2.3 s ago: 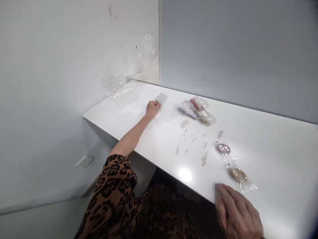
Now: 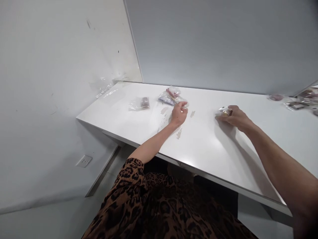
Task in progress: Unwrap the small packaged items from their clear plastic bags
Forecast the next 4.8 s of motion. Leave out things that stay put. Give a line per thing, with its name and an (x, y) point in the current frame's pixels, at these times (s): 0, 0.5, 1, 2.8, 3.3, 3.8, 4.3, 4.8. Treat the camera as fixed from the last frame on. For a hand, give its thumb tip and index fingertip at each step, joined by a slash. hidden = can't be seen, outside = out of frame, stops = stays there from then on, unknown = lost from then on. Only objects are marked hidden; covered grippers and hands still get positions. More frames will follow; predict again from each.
gold stick sachets: (178, 99) (177, 102) (192, 104) (199, 117) (192, 124) (192, 125) (192, 124) (200, 119)
clear plastic wrap: (182, 102) (177, 103) (186, 110) (203, 124) (177, 136) (177, 136) (177, 140) (187, 135)
red and white packet in clear plastic: (172, 92) (172, 92) hidden (187, 99) stops
left hand: (185, 109)/(187, 103) (173, 105)/(171, 100) (178, 99)/(180, 104) (188, 105)/(185, 103) (174, 104)/(166, 96) (192, 102)/(190, 104) (182, 118)/(173, 116) (185, 110)/(184, 113)
right hand: (214, 113)/(226, 109) (176, 107)/(180, 102) (197, 109)/(198, 109) (215, 105)/(200, 114) (199, 118)/(202, 109) (202, 118)/(202, 111) (197, 117)/(197, 115) (201, 111)/(200, 114)

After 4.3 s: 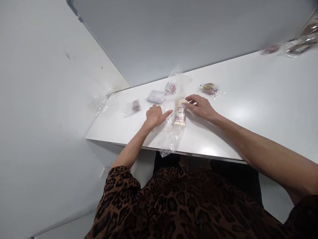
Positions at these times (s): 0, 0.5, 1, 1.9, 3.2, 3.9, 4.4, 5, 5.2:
gold stick sachets: (180, 113) (184, 106) (192, 107) (197, 100) (187, 114) (216, 105) stops
clear plastic wrap: (170, 133) (173, 126) (175, 115) (168, 97) (150, 124) (149, 130) (139, 139) (105, 117) (106, 117)
left hand: (172, 110)/(163, 111) (169, 102)/(168, 105) (156, 89)/(165, 87) (136, 82)/(141, 79) (123, 129)/(121, 131) (124, 132)/(119, 134) (141, 142)/(141, 142) (114, 124)/(107, 124) (116, 125)/(105, 120)
right hand: (184, 104)/(184, 102) (184, 97)/(184, 100) (185, 97)/(185, 99) (189, 101)/(197, 85) (181, 113)/(178, 107) (181, 132)/(178, 129) (151, 149)/(142, 148) (181, 110)/(181, 109) (175, 108)/(176, 102)

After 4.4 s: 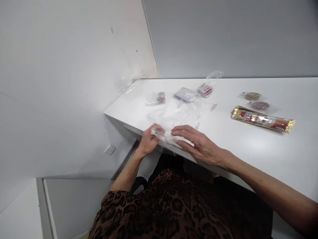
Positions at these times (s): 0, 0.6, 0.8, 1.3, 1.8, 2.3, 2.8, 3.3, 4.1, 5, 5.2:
clear plastic wrap: (171, 127) (128, 98) stops
purple square sachets: (186, 95) (186, 95) (186, 95) (189, 100) (197, 114) (197, 121) (206, 114) (203, 112) (185, 102) (206, 116) (200, 115)
clear plastic wrap: (187, 96) (187, 96) (187, 96) (190, 102) (200, 116) (201, 127) (211, 121) (217, 108) (200, 103) (217, 111) (211, 109)
left hand: (164, 132)/(162, 132) (134, 108)/(127, 106) (136, 109)/(126, 101) (167, 114)/(167, 107) (192, 122)/(191, 122) (185, 127)/(189, 128) (201, 123)/(205, 108) (207, 108)/(207, 109) (179, 103)/(184, 99) (203, 115)/(204, 113) (198, 115)/(198, 111)
right hand: (177, 142)/(169, 137) (212, 114)/(212, 113) (205, 110)/(206, 104) (198, 114)/(196, 118) (206, 126)/(206, 131) (199, 134)/(199, 116) (207, 120)/(215, 103) (228, 105)/(229, 110) (242, 105)/(248, 108) (233, 99)/(233, 109) (228, 105)/(234, 113)

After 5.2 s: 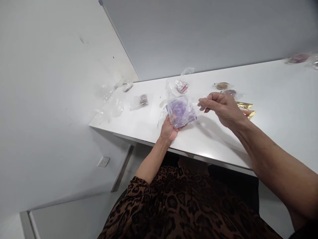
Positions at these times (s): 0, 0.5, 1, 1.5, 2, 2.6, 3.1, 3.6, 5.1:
purple square sachets: (181, 112) (186, 111) (192, 107) (183, 108) (189, 106) (187, 112) (182, 112) hidden (182, 114)
clear plastic wrap: (184, 106) (191, 104) (199, 106) (188, 105) (195, 101) (175, 107) (174, 109) hidden (217, 90)
left hand: (177, 113)/(177, 109) (175, 106)/(186, 107) (186, 108)/(186, 104) (178, 104)/(177, 104) (182, 102)/(176, 102) (187, 109)/(190, 108) (169, 104)/(172, 111) (142, 96)/(154, 93) (185, 114)/(182, 109)
right hand: (196, 100)/(205, 106) (209, 89)/(211, 96) (210, 86)/(216, 95) (196, 101)/(204, 107) (207, 90)/(213, 97) (190, 116)/(180, 118) (185, 116)/(185, 113) unknown

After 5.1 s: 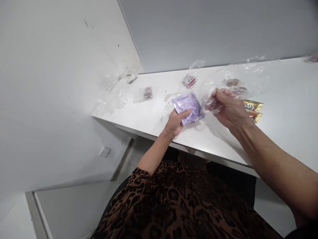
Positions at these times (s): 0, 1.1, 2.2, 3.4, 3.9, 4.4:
purple square sachets: (188, 108) (189, 112) (194, 110) (178, 108) (176, 109) hidden
clear plastic wrap: (229, 85) (199, 98) (205, 95) (201, 117) (189, 120) (167, 102)
left hand: (191, 108)/(189, 103) (177, 102)/(182, 101) (182, 111)/(186, 105) (164, 110)/(171, 104) (160, 112)/(167, 104) unknown
right hand: (214, 89)/(216, 94) (198, 101)/(198, 103) (236, 78)/(239, 80) (223, 132)/(223, 134) (201, 144)/(199, 146) (137, 92)/(142, 98)

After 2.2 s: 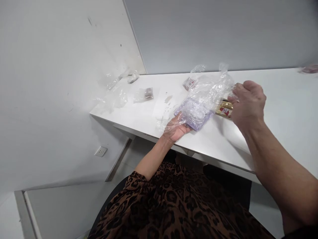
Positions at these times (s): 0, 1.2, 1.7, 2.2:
purple square sachets: (194, 113) (178, 110) (176, 111) hidden
clear plastic wrap: (206, 98) (201, 120) (190, 122) (170, 103)
left hand: (182, 113)/(187, 107) (165, 111)/(172, 105) (160, 113)/(168, 106) unknown
right hand: (236, 84)/(239, 86) (223, 135)/(222, 137) (201, 146)/(199, 148) (141, 91)/(145, 98)

